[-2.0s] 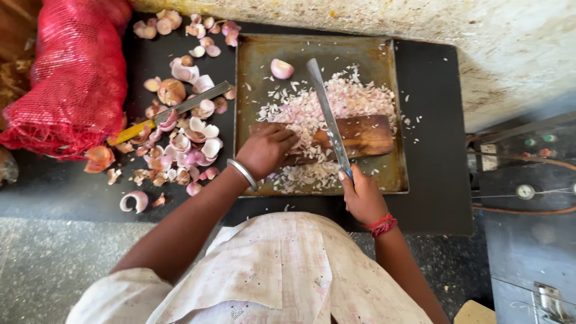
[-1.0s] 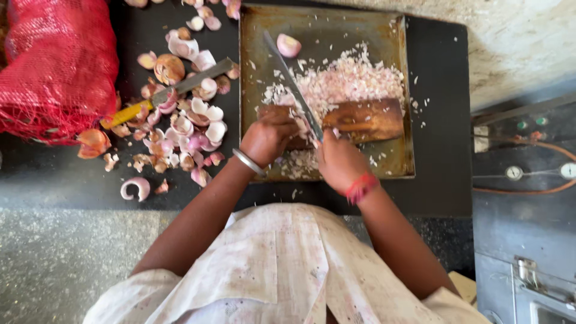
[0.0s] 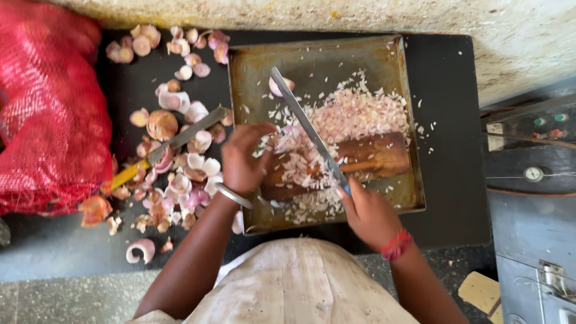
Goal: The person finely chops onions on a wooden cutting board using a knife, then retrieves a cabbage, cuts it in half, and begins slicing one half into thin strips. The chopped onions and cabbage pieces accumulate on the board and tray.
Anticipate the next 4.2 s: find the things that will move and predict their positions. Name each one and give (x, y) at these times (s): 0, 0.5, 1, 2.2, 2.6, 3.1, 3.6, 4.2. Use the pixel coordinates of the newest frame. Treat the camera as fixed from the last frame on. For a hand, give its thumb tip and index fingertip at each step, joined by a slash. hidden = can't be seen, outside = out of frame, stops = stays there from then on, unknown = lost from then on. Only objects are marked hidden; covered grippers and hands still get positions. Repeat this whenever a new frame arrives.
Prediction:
long knife with blue handle: (314, 137) (341, 149) (368, 135) (307, 151) (306, 148) (298, 144) (297, 130) (285, 142)
peeled onion half: (281, 86) (281, 86) (285, 93) (310, 179) (310, 177) (309, 178) (311, 180) (305, 184)
left hand: (270, 141)/(271, 131) (276, 62)/(270, 41) (290, 104)/(290, 90) (303, 177)/(304, 174) (300, 173)/(301, 174) (307, 171)/(298, 171) (306, 173)/(299, 171) (302, 178)/(298, 177)
right hand: (341, 193)/(348, 187) (356, 192)/(362, 188) (393, 182)/(400, 180) (330, 204)/(330, 170) (325, 196)/(323, 165) (322, 194)/(319, 165) (321, 195)/(318, 163) (319, 198)/(317, 167)

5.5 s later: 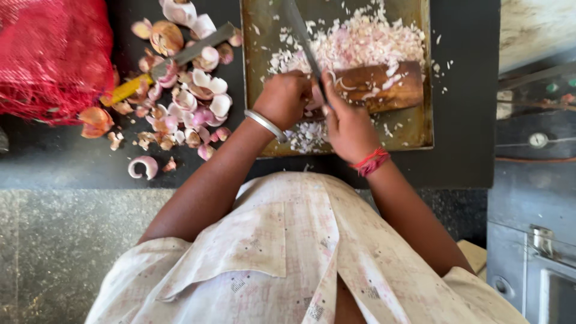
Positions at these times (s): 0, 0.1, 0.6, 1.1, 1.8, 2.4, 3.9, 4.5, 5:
long knife with blue handle: (309, 54) (298, 55) (308, 51) (290, 58) (289, 58) (311, 46) (302, 58) (305, 59) (308, 60)
peeled onion half: (314, 97) (309, 97) (311, 95) (309, 97) (314, 92) (317, 93) (327, 89) (334, 88) (338, 89)
left hand: (302, 97)/(303, 96) (301, 97)/(303, 96) (299, 99)/(300, 97) (300, 97)/(303, 91) (306, 103)/(307, 94) (306, 101)/(306, 96) (314, 99)/(314, 90) (322, 103)/(323, 90) (320, 107)/(325, 97)
right hand: (322, 112)/(319, 77) (319, 115)/(318, 79) (322, 111)/(321, 75) (321, 114)/(315, 74) (315, 118)/(314, 79) (331, 118)/(339, 114) (327, 116)/(336, 116) (327, 119)/(337, 116) (329, 112)/(336, 111)

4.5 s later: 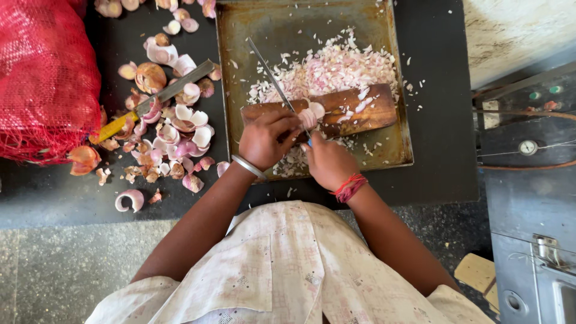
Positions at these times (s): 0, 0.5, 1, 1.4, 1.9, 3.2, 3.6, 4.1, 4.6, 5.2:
long knife with blue handle: (280, 92) (282, 93) (348, 104) (331, 109) (294, 64) (283, 88) (282, 77) (274, 88) (288, 78) (328, 108)
peeled onion half: (307, 118) (311, 118) (311, 122) (301, 122) (301, 116) (296, 116) (295, 116) (297, 117) stops
left hand: (297, 132)/(296, 121) (296, 136)/(300, 127) (297, 141)/(323, 114) (304, 135)/(304, 108) (294, 128)/(295, 118) (288, 128)/(291, 121) (286, 127)/(288, 122) (288, 127)/(290, 123) (287, 126)/(288, 121) (302, 133)/(305, 109)
right hand: (305, 146)/(315, 142) (306, 140)/(313, 138) (355, 156)/(354, 163) (346, 165)/(353, 168) (319, 138)/(326, 131) (309, 136)/(318, 137) (304, 136)/(313, 136) (300, 141)/(311, 140) (315, 130)/(320, 123) (341, 158)/(343, 162)

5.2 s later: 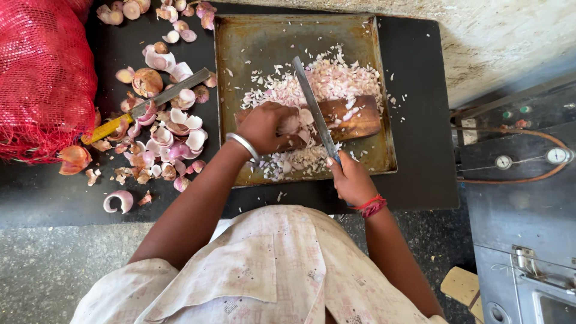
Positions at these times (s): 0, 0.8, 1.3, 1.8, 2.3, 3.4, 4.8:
long knife with blue handle: (317, 114) (291, 102) (293, 90) (274, 95) (296, 92) (280, 94) (272, 98)
left hand: (292, 137)/(295, 115) (289, 127)/(290, 114) (290, 127)/(288, 122) (289, 126)/(288, 121) (287, 128)/(283, 119) (282, 130)/(286, 124) (285, 133)/(286, 127)
right hand: (329, 162)/(331, 166) (314, 152)/(320, 150) (308, 142)/(314, 139) (302, 144)/(309, 144) (313, 144)/(319, 144) (304, 145)/(313, 145) (296, 145)/(303, 144)

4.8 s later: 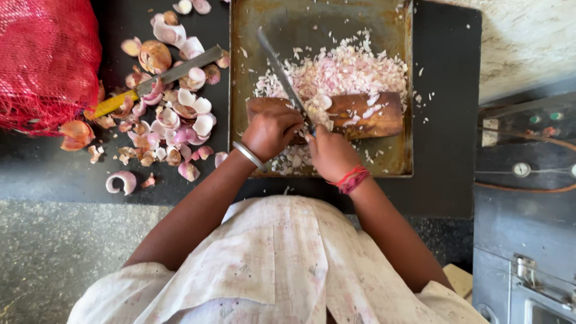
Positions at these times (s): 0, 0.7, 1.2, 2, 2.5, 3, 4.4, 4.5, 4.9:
long knife with blue handle: (288, 87) (309, 92) (305, 82) (315, 89) (349, 84) (324, 85) (306, 79) (298, 82) (265, 128)
left hand: (299, 129)/(300, 121) (294, 125)/(299, 120) (291, 126)/(296, 120) (300, 121)/(299, 115) (325, 102)/(330, 95) (298, 124)/(308, 121) (303, 125)/(303, 120) (303, 123)/(304, 119) (250, 121)/(253, 109)
right hand: (309, 141)/(317, 139) (329, 149)/(338, 140) (317, 143)/(325, 141) (336, 147)/(346, 145) (351, 144)/(357, 143) (334, 149)/(342, 145) (317, 137)/(325, 138) (315, 134)/(324, 134) (309, 175)/(311, 162)

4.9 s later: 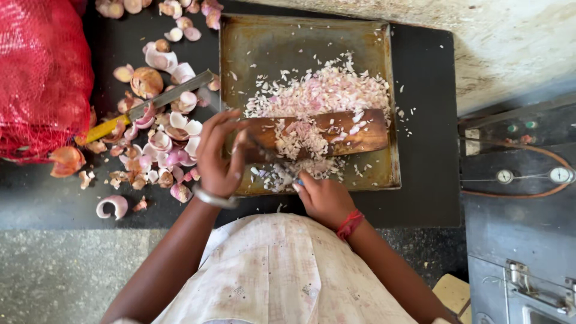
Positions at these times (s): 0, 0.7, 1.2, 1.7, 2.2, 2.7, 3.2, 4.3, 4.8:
long knife with blue handle: (255, 144) (340, 124) (363, 89) (421, 113) (407, 121) (336, 143) (306, 185) (327, 168) (314, 75)
wooden cutting block: (311, 135) (317, 133) (330, 123) (390, 94) (360, 166) (185, 195) hidden (135, 46) (304, 63)
pile of chopped onion: (326, 95) (326, 95) (326, 95) (326, 95) (326, 95) (326, 95) (326, 95) (326, 95) (327, 47)
left hand: (240, 139)/(242, 127) (259, 169)/(254, 110) (297, 155)/(277, 77) (416, 140)/(418, 17) (378, 206)/(367, 99) (135, 203)/(95, 148) unknown
right hand: (300, 189)/(302, 176) (359, 168)/(365, 158) (374, 158)/(377, 159) (402, 178)/(394, 180) (395, 184)/(390, 188) (372, 173)/(371, 160) (353, 184)/(350, 179) (346, 161)/(347, 159) (343, 76)/(342, 74)

